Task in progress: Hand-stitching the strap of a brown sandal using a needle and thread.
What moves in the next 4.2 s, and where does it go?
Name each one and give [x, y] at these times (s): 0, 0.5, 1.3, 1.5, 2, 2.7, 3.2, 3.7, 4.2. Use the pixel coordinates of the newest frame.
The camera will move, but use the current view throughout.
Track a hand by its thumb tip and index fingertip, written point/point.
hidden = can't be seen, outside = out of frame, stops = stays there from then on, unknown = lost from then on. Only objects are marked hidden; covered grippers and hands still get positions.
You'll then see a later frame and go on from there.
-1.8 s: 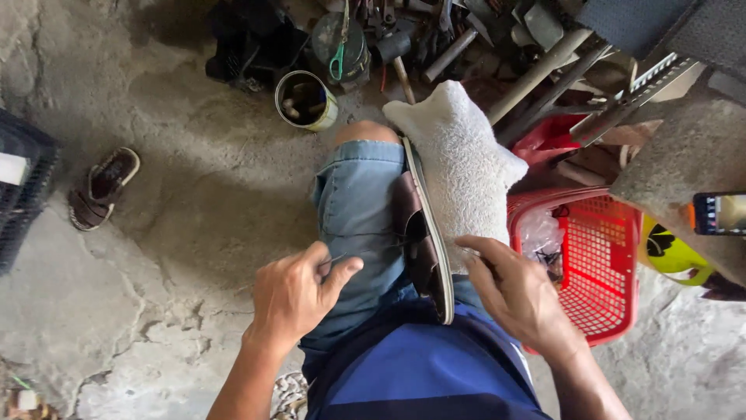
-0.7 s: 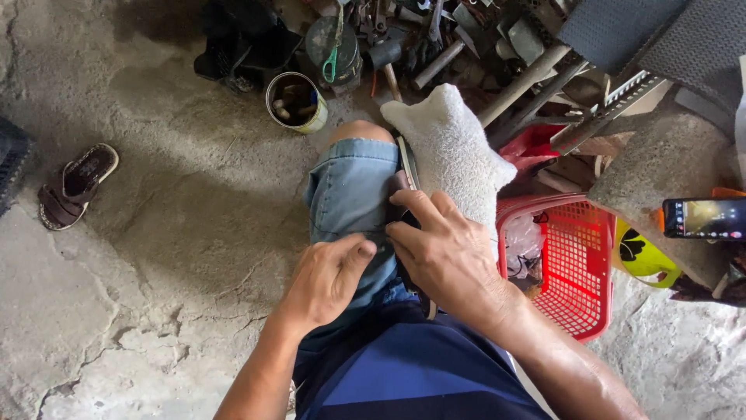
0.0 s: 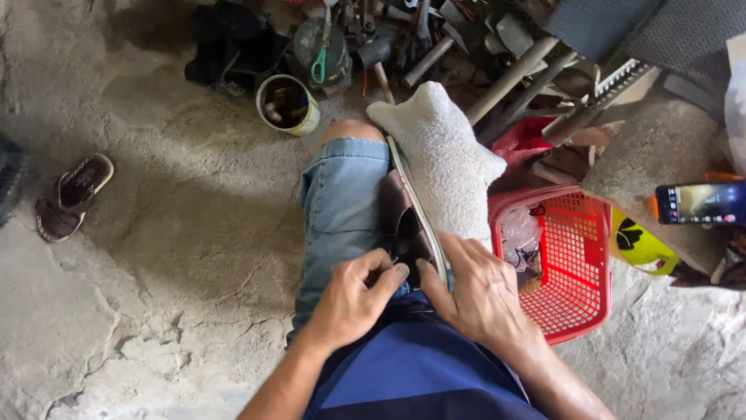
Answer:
brown strapped sandal: [411, 222] [419, 220] [419, 217] [409, 225] [409, 225] [410, 227] [418, 231] [431, 221] [426, 220]
stitching awl needle: hidden [395, 247] hidden hidden hidden [407, 288] [408, 286] [453, 285] [382, 230]
thin dark thread: hidden [415, 222] [411, 241] hidden hidden hidden hidden hidden [445, 239]
left hand: [401, 268]/[382, 292] [405, 240]/[389, 256] [403, 280]/[404, 285] [312, 304]/[312, 312] [357, 267]/[348, 231] [396, 273]/[410, 266] [416, 273]/[428, 258] [448, 262]/[460, 253] [381, 265]/[380, 231]
right hand: [423, 267]/[437, 250] [447, 260]/[458, 267] [448, 261]/[451, 255] [471, 266]/[463, 261] [488, 248]/[502, 231] [494, 278]/[481, 281] [449, 332]/[453, 253] [468, 277]/[478, 279] [494, 249]/[478, 256]

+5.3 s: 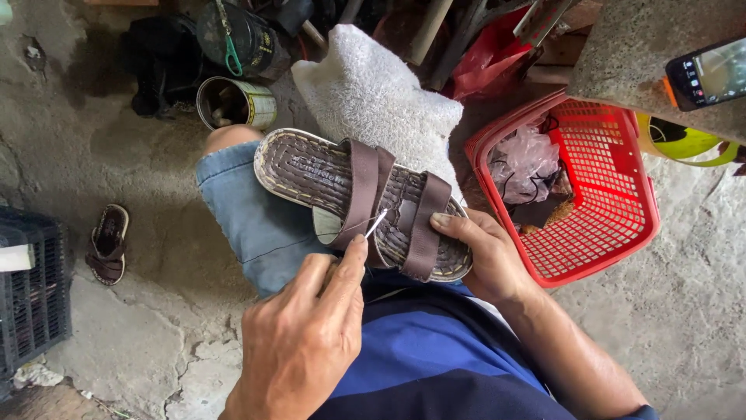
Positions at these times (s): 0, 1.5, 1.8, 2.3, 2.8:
brown strapped sandal: [361, 205] [364, 203] [355, 204] [365, 203] [385, 191]
thin dark thread: [357, 225] hidden [362, 250] hidden hidden
left hand: [348, 272]/[362, 237] [363, 270]/[376, 231] [345, 266]/[362, 230] [342, 251]/[364, 224] [353, 241]/[372, 216]
right hand: [437, 220]/[416, 219] [416, 234]/[420, 248] [396, 253]/[398, 228] [390, 251]/[388, 221] [406, 248]/[422, 240]

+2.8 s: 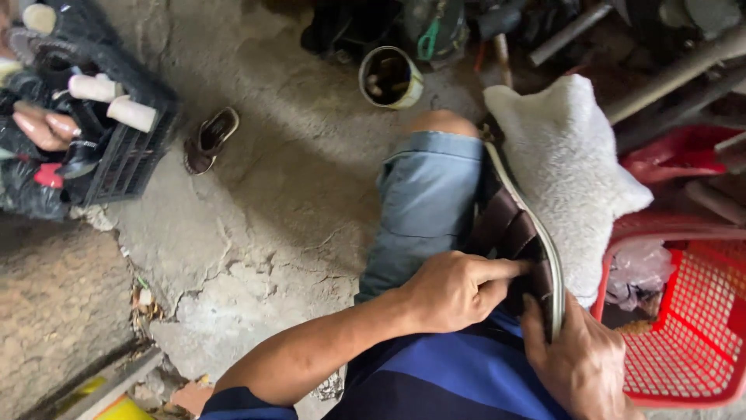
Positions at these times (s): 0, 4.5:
brown strapped sandal: [518, 236] [548, 262]
left hand: [504, 280]/[534, 267] [428, 246]/[446, 233]
right hand: [529, 304]/[548, 305] [563, 320]/[557, 273]

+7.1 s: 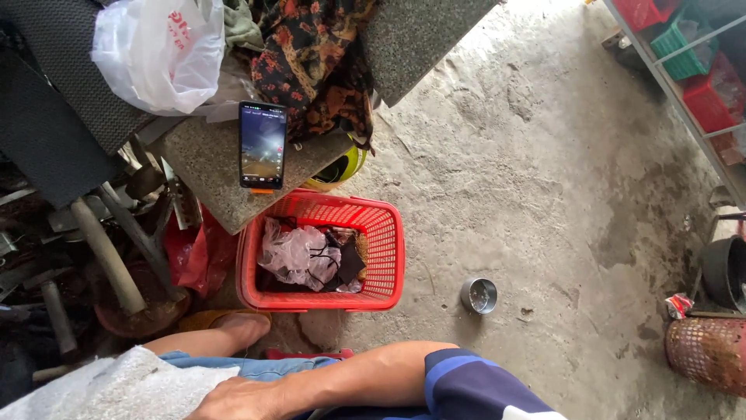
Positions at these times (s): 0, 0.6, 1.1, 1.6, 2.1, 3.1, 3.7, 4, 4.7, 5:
right hand: [249, 378]/[245, 382] outside outside/[219, 415] outside outside/[223, 417] [196, 417]/[224, 419] [198, 415]/[224, 418] outside [194, 418]/outside [208, 403]/[232, 408]

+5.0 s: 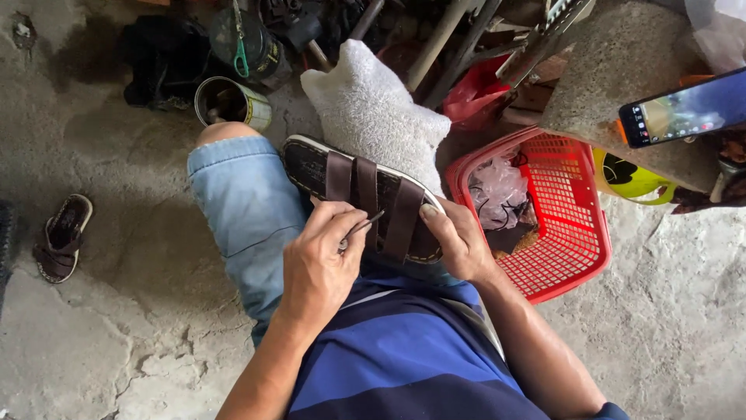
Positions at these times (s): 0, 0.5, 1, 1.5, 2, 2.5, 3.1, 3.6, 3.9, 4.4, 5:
brown strapped sandal: [365, 198] [363, 201] [358, 201] [358, 201] [358, 200] [356, 201] [361, 207] [378, 220] [390, 226] stops
stitching awl needle: [365, 224] [382, 237] [387, 234] [374, 229] [399, 242] [398, 232] [319, 247] [301, 249] [242, 343] [188, 314] [371, 293]
thin dark thread: hidden hidden hidden hidden hidden hidden [366, 242] [359, 246] [330, 278] hidden hidden
left hand: [366, 222]/[365, 222] [365, 228]/[350, 252] [374, 224]/[368, 213] [368, 224]/[369, 226] [378, 232]/[365, 250] [379, 220]/[377, 218] [358, 266]/[359, 261] [353, 265]/[359, 268] [282, 343]/[251, 362] [224, 287]/[212, 270] [348, 289]/[362, 259]
right hand: [426, 211]/[424, 232] [423, 210]/[422, 231] [423, 210]/[421, 231] [423, 209]/[423, 231] [424, 211]/[425, 232] [425, 209]/[426, 230] [414, 235]/[419, 248] [417, 254]/[423, 269] [411, 270]/[425, 275] [492, 226]/[491, 222] [426, 255]/[439, 274]

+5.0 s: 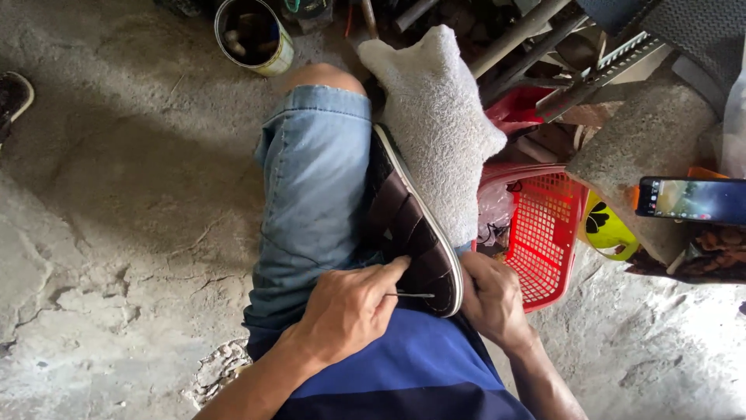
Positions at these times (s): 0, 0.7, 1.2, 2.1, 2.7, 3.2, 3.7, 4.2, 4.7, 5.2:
brown strapped sandal: [411, 223] [414, 218] [411, 219] [408, 201] [401, 201] [399, 209] [372, 192] [362, 192] [336, 223] [341, 213]
stitching awl needle: [410, 295] [421, 291] [426, 289] [474, 231] [480, 217] [474, 224] hidden hidden hidden hidden
thin dark thread: hidden hidden hidden hidden hidden [440, 222] [448, 210] [455, 198] hidden hidden
left hand: [385, 285]/[408, 259] [399, 284]/[423, 259] [409, 278]/[437, 260] [443, 264]/[465, 240] [453, 251]/[474, 223] [440, 254]/[471, 229] [375, 228]/[410, 206] [391, 209]/[413, 199] [344, 215]/[348, 208] [355, 220]/[352, 214]
right hand: [460, 266]/[468, 288] [447, 304]/[446, 277] [447, 287]/[461, 293] [491, 227]/[513, 212] [494, 222]/[505, 215] [483, 243]/[478, 247] [437, 240]/[443, 210] [428, 244]/[443, 199] [459, 229]/[463, 207] [428, 213]/[430, 206]

